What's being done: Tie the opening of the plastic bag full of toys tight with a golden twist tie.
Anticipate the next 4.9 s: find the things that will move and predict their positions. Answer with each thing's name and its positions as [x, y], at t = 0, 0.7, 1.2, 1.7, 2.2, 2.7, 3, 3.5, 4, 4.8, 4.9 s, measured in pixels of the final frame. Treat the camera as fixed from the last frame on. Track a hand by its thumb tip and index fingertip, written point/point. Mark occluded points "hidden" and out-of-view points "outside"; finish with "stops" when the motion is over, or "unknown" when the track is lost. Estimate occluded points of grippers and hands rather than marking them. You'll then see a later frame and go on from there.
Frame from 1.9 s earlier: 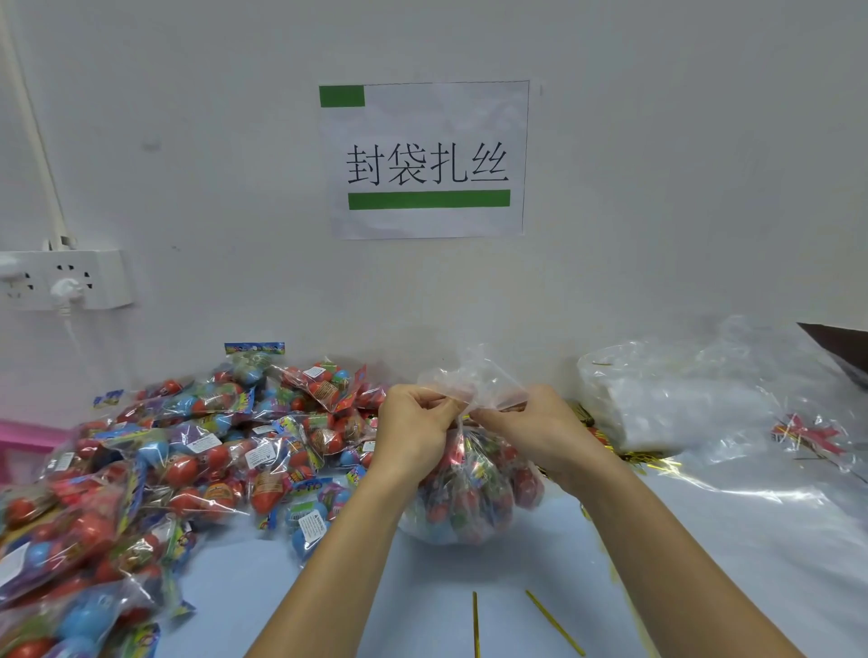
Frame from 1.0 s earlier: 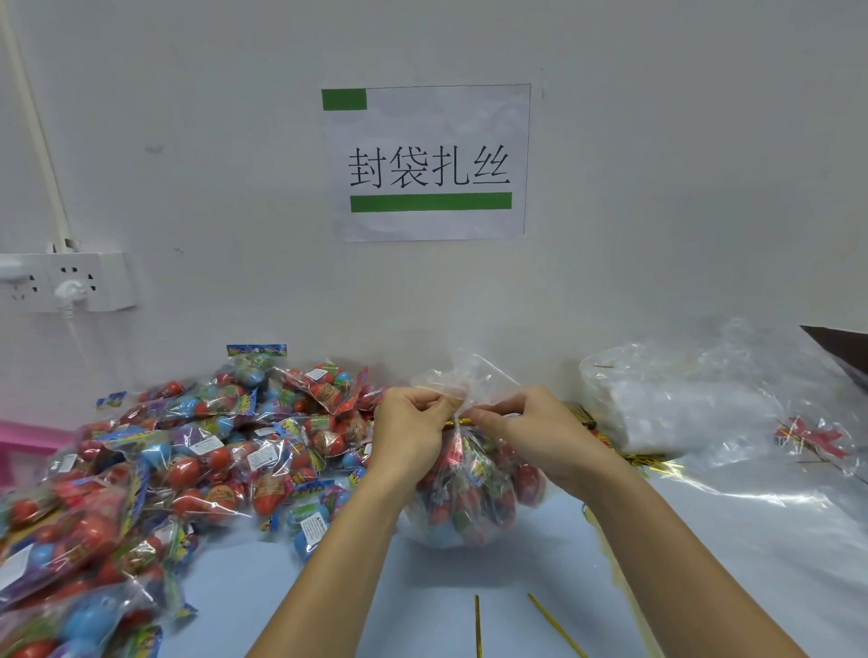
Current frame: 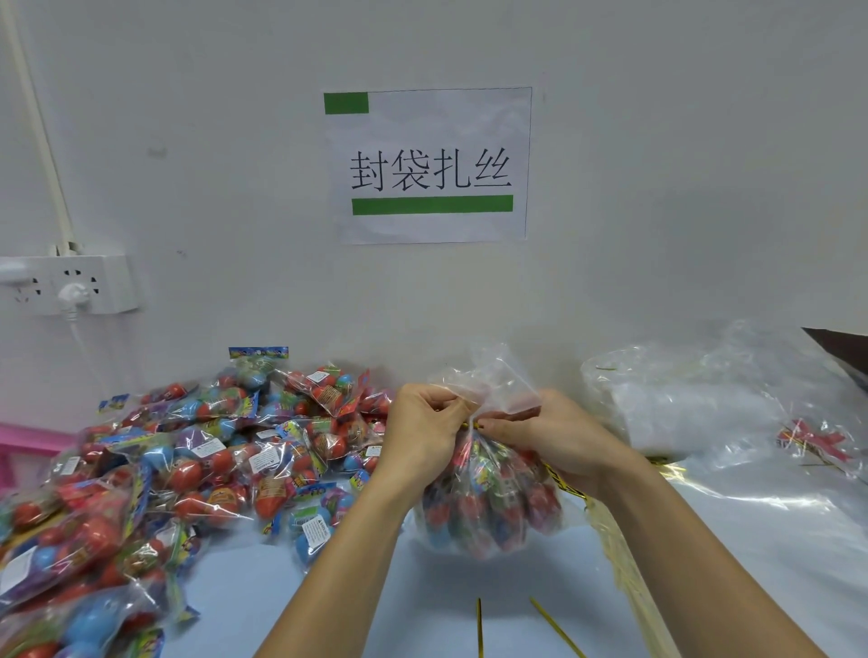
golden twist tie: [471, 422] [458, 426] [464, 427] [478, 417] [476, 416] [485, 422] [486, 433] [497, 422] [499, 424] [488, 419] [489, 422]
left hand: [482, 386]/[473, 423] [474, 391]/[483, 418] [481, 391]/[490, 408] [483, 417]/[483, 427] [481, 421]/[482, 427] [479, 421]/[489, 430] [466, 414]/[486, 426] [483, 415]/[495, 424] [465, 422]/[497, 433] [492, 418]/[493, 433] [485, 426]/[489, 437]
right hand: [479, 428]/[472, 426] [457, 417]/[457, 431] [473, 415]/[471, 435] [482, 412]/[481, 424] [480, 413]/[479, 423] [488, 420]/[489, 434] [485, 428]/[490, 447] [497, 422]/[497, 433] [498, 420]/[492, 432] [489, 416]/[491, 427] [488, 418]/[492, 430]

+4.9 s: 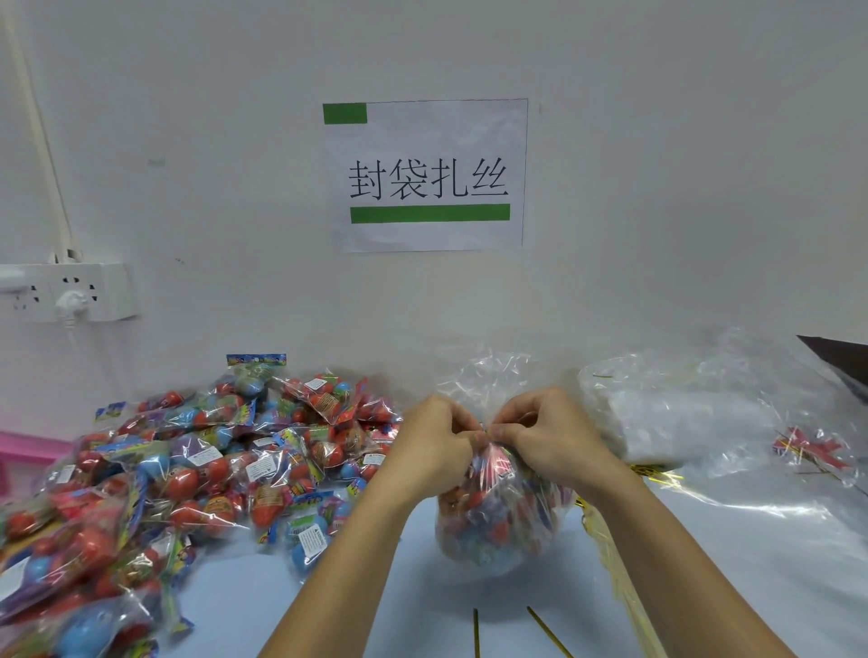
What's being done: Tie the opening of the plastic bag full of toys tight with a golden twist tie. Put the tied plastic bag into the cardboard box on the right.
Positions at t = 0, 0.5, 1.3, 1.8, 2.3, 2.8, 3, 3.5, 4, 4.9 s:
clear plastic bag of toys: [498, 506] [499, 511] [491, 488] [491, 490] [502, 483] [511, 472] [511, 471] [525, 441] [512, 418] [602, 438]
golden twist tie: [486, 430] [487, 432] [489, 416] [484, 417] [489, 409] [501, 406] hidden hidden hidden hidden
left hand: [482, 434]/[486, 445] [478, 424]/[483, 433] [485, 417]/[489, 432] [479, 420]/[483, 433] [483, 418]/[492, 415] [499, 395]/[493, 432] [506, 405]/[499, 412] [507, 398]/[487, 388] [492, 392]/[481, 381] [537, 386]/[571, 401]
right hand: [485, 426]/[489, 438] [488, 427]/[483, 436] [492, 414]/[492, 424] [489, 415]/[487, 424] [497, 411]/[496, 418] [504, 403]/[503, 415] [505, 405]/[497, 408] [538, 380]/[529, 391] [544, 356]/[530, 367] [617, 418]/[609, 414]

